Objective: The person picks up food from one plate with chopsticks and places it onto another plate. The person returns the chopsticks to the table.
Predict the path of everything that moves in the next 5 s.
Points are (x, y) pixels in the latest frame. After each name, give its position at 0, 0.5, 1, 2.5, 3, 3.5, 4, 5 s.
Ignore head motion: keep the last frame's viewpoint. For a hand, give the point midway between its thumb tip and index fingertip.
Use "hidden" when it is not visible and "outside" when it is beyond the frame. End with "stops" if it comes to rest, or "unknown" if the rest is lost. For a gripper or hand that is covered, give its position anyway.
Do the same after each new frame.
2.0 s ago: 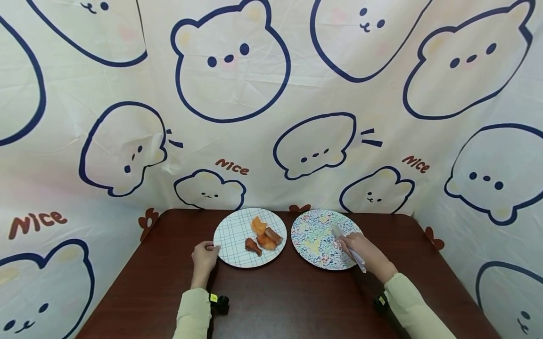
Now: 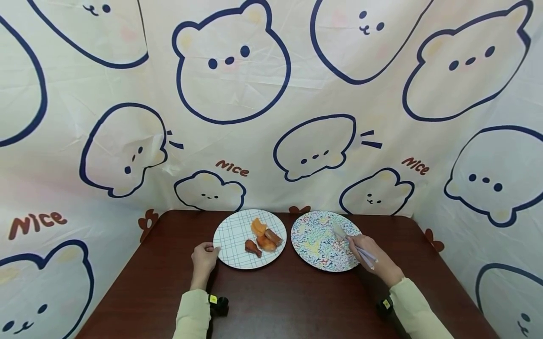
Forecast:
pair of lavender chopsticks: (361, 251) (353, 255) (348, 257) (333, 255) (325, 254) (315, 257) (301, 258) (282, 257)
white dumpling: (339, 230) (328, 225) (323, 227) (306, 223) (297, 223) (285, 227) (272, 232) (255, 236)
right hand: (342, 247) (333, 242) (327, 243) (311, 241) (303, 240) (292, 244) (279, 248) (261, 247)

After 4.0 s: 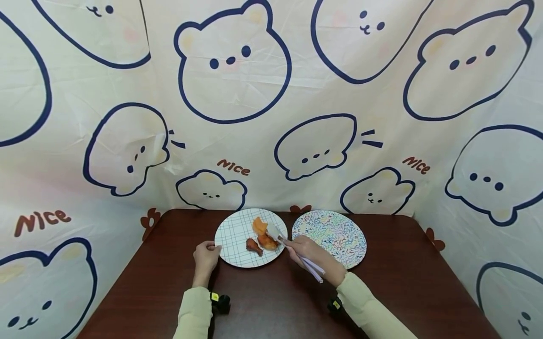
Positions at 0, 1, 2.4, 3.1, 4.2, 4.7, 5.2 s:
pair of lavender chopsticks: (301, 257) (283, 255) (269, 248) (270, 246) (276, 245) (291, 244) (338, 240)
white dumpling: (272, 231) (256, 234) (248, 231) stops
right hand: (280, 246) (262, 245) (252, 242) (252, 242) (259, 242) (271, 241) (314, 230)

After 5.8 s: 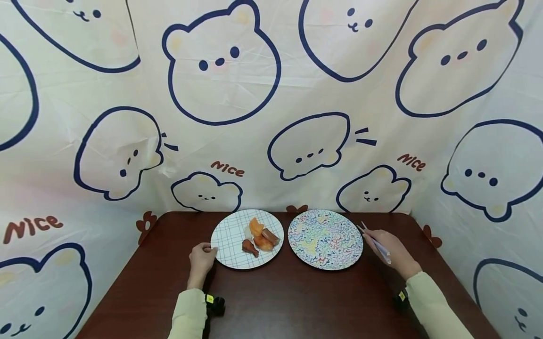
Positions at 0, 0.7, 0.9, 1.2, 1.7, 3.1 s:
pair of lavender chopsticks: (375, 243) (374, 251) (376, 251) (373, 252) (377, 255) (389, 255)
right hand: (359, 237) (369, 250) (369, 251) (370, 250) (367, 250) (382, 254)

